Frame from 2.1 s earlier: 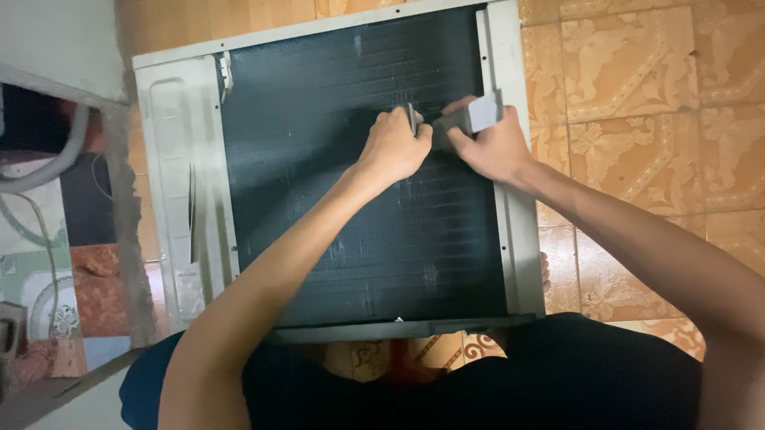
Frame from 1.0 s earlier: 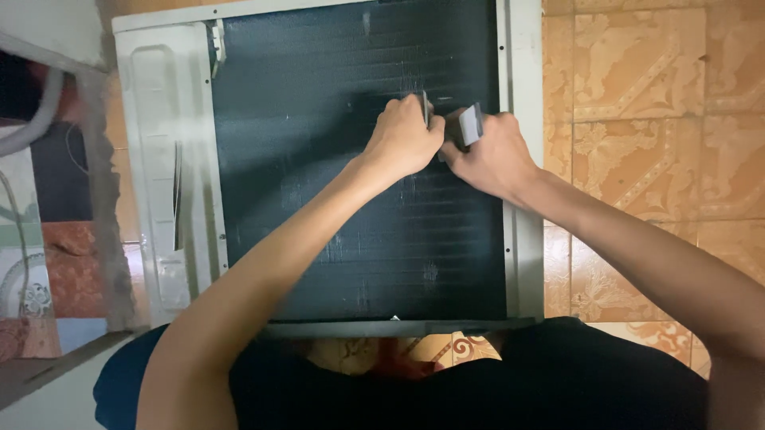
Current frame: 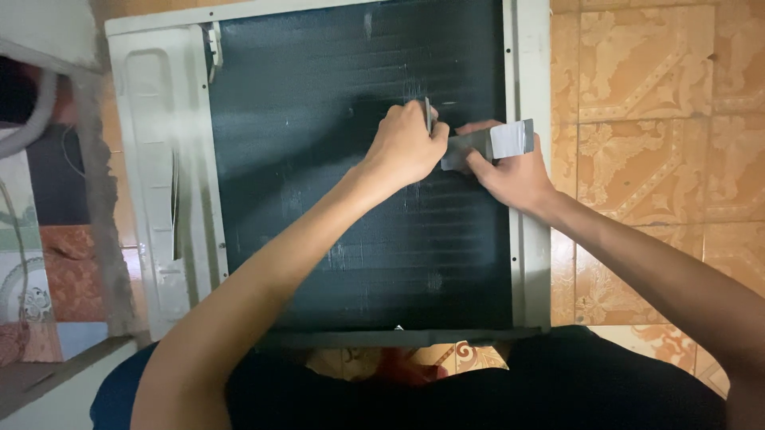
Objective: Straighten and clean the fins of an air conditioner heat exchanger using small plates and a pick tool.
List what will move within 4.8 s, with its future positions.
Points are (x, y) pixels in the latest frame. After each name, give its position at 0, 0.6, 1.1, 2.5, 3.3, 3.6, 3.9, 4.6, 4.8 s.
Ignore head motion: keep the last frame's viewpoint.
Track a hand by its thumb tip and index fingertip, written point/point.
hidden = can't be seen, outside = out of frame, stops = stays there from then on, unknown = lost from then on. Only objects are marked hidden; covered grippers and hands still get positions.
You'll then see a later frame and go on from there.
plain grey metal plate: (428, 116) (431, 118) (434, 117) (405, 68) (233, 243) (175, 219) (158, 207) stops
grey metal plate with white label: (486, 145) (480, 143) (479, 142) (481, 141) (479, 133) (484, 131) stops
left hand: (433, 119)/(433, 122) (434, 120)/(435, 125) (436, 122)/(436, 132) (416, 71)/(426, 97) (243, 242)/(264, 225) (183, 221)/(205, 195) (166, 208)/(185, 189) (161, 208)/(180, 182) (164, 208)/(182, 190)
right hand: (475, 154)/(464, 134) (470, 147)/(460, 135) (467, 144)/(463, 144) (469, 150)/(463, 130) (467, 145)/(460, 126) (472, 143)/(460, 128) stops

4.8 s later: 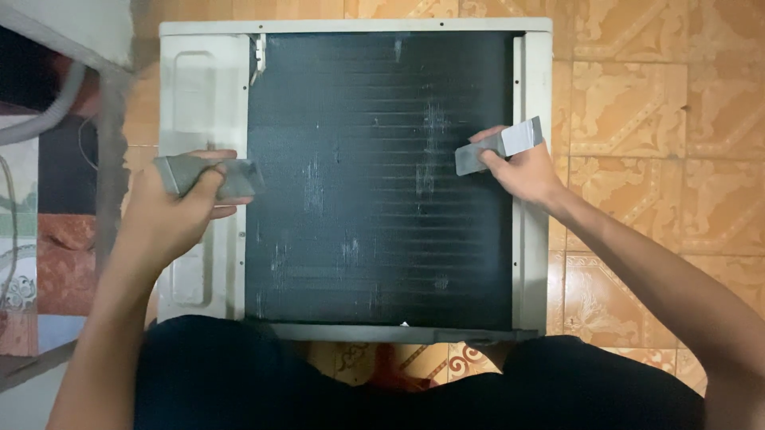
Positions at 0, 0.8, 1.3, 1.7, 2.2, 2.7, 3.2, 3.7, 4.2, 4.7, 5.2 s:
plain grey metal plate: (210, 177) (214, 179) (212, 175) (212, 176) (212, 176) (206, 172) (205, 173) (204, 174) (205, 173) (197, 170) (191, 167)
left hand: (215, 181)/(231, 168) (213, 183)/(232, 165) (214, 177)/(221, 180) (216, 178)/(227, 165) (215, 180)/(230, 162) (215, 174)/(233, 157) (212, 174)/(231, 157) (213, 175)/(228, 155) (211, 176)/(224, 161) (202, 173)/(223, 155) (200, 168)/(217, 154)

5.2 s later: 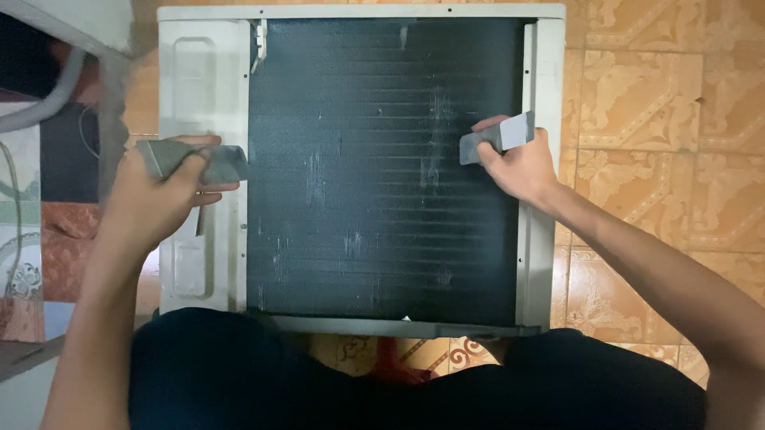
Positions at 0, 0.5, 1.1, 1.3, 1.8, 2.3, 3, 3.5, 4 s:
plain grey metal plate: (194, 161) (324, 160) (439, 127) stops
left hand: (202, 162)/(219, 148) (337, 155)/(347, 130) (445, 125)/(450, 112) (446, 127)/(450, 114) (448, 123)/(451, 111) (449, 120)/(449, 111) (449, 127)/(448, 125) (448, 117)/(446, 111) (447, 122)/(445, 115)

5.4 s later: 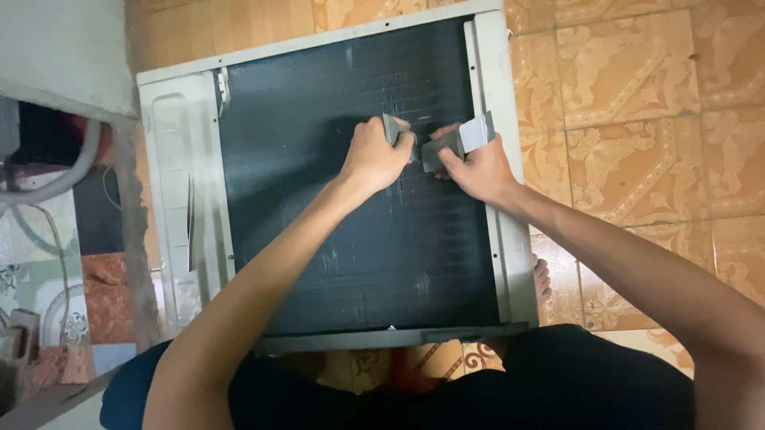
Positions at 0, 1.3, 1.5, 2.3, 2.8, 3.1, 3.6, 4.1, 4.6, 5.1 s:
right hand: (446, 156)/(433, 141) (441, 153)/(429, 141) (440, 153)/(427, 141) (445, 145)/(434, 137) (439, 149)/(426, 139) (437, 150)/(425, 138) (446, 144)/(437, 131) (450, 144)/(440, 131) (453, 142)/(443, 128) (446, 142)/(438, 128)

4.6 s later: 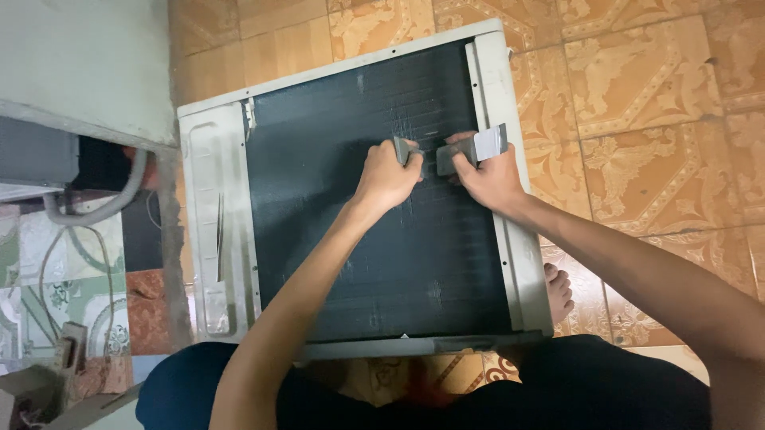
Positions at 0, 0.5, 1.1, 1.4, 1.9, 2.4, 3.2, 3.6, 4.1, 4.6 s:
right hand: (461, 157)/(450, 145) (453, 158)/(445, 146) (451, 157)/(444, 148) (451, 157)/(444, 148) (445, 166)/(440, 152) (443, 167)/(440, 157) (459, 156)/(447, 149) (467, 148)/(459, 138) (465, 148)/(458, 140) (449, 166)/(441, 159)

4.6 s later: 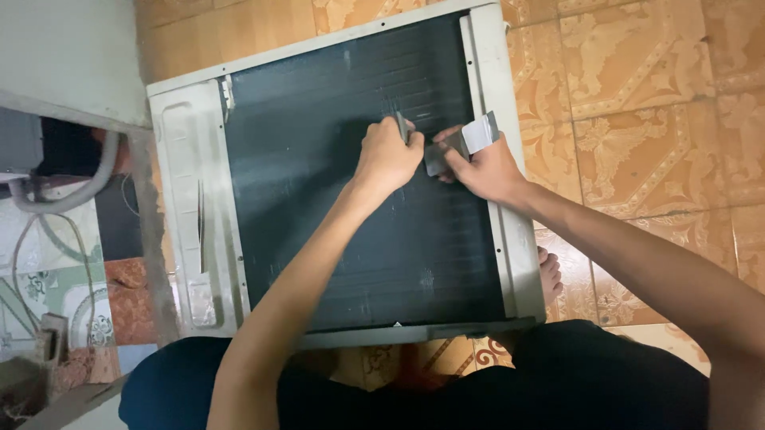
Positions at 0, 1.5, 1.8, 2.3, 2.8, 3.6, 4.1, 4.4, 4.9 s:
plain grey metal plate: (403, 128) (413, 127) (412, 130) (413, 128) (413, 134) (399, 140) (402, 143) (402, 141) (406, 135)
grey metal plate with white label: (461, 142) (438, 142) (440, 135) (480, 121) (467, 138) (468, 138) (466, 142) stops
left hand: (405, 134)/(402, 132) (422, 138)/(416, 150) (419, 138)/(415, 152) (424, 141)/(418, 143) (418, 143)/(412, 147) (405, 143)/(409, 135) stops
right hand: (444, 149)/(436, 142) (425, 155)/(437, 161) (428, 149)/(437, 149) (461, 127)/(451, 117) (456, 154)/(446, 136) (457, 153)/(443, 139) stops

